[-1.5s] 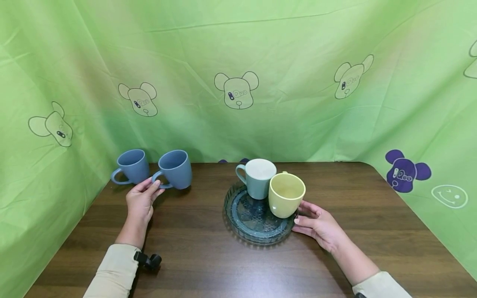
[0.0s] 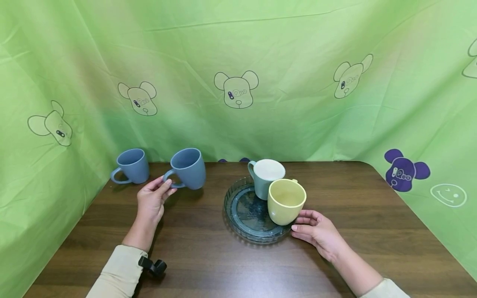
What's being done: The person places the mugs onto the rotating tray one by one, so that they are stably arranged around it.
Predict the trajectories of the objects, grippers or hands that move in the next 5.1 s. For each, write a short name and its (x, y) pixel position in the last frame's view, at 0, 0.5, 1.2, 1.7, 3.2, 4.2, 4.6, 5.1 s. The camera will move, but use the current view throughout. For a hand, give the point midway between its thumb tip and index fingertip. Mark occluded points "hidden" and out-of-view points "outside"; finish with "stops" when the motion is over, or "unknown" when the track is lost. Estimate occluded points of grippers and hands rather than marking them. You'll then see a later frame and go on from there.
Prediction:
blue mug: (189, 169) (195, 170) (206, 171) (217, 173) (241, 183) (242, 183) (244, 181) (247, 180)
left hand: (181, 179) (187, 180) (196, 181) (206, 181) (239, 195) (238, 196) (238, 192) (239, 187)
right hand: (307, 220) (308, 219) (309, 218) (309, 218) (307, 218) (309, 218) (312, 213) (317, 207)

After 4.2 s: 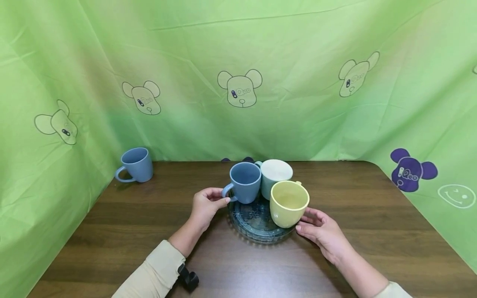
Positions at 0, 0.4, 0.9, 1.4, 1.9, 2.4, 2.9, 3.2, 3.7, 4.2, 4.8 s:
blue mug: (245, 182) (247, 181) (250, 180) (253, 178) (257, 177) stops
left hand: (241, 195) (241, 192) (242, 187) (243, 182) (238, 180) (228, 181) (223, 183) (219, 184) (206, 183) (194, 185) (178, 181)
right hand: (313, 218) (316, 213) (321, 207) (313, 206) (313, 209) (311, 210) (312, 212) stops

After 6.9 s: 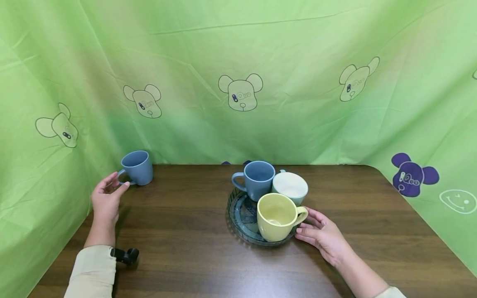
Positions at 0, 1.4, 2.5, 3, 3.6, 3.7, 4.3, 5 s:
blue mug: (137, 167) (137, 167) (144, 169) (148, 171) (155, 171) (157, 171) (165, 171) (172, 171)
left hand: (135, 177) (134, 179) (144, 179) (146, 182) (151, 182) (153, 181) (159, 181) (165, 181)

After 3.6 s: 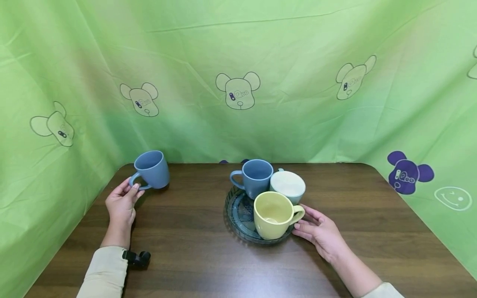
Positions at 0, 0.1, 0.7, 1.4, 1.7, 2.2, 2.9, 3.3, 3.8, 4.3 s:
blue mug: (152, 170) (154, 169) (162, 170) (170, 170) (172, 171) (178, 170) (191, 173) (198, 175) (204, 177) (211, 179)
left hand: (149, 181) (150, 180) (156, 180) (163, 180) (165, 180) (171, 179) (182, 183) (188, 184) (194, 187) (201, 189)

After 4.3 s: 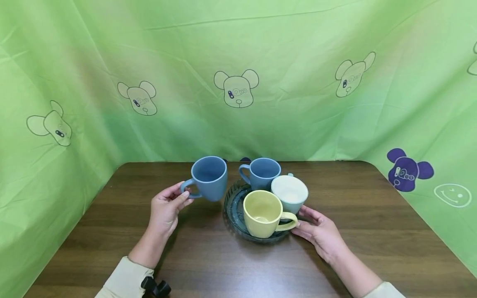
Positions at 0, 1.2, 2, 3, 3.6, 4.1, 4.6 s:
blue mug: (209, 178) (228, 180) (239, 182) stops
left hand: (200, 188) (220, 192) (234, 198) (245, 212) (238, 211) (221, 206) (205, 198)
right hand: (311, 214) (310, 215) (310, 216) (309, 216) (312, 216) (318, 213) (321, 210)

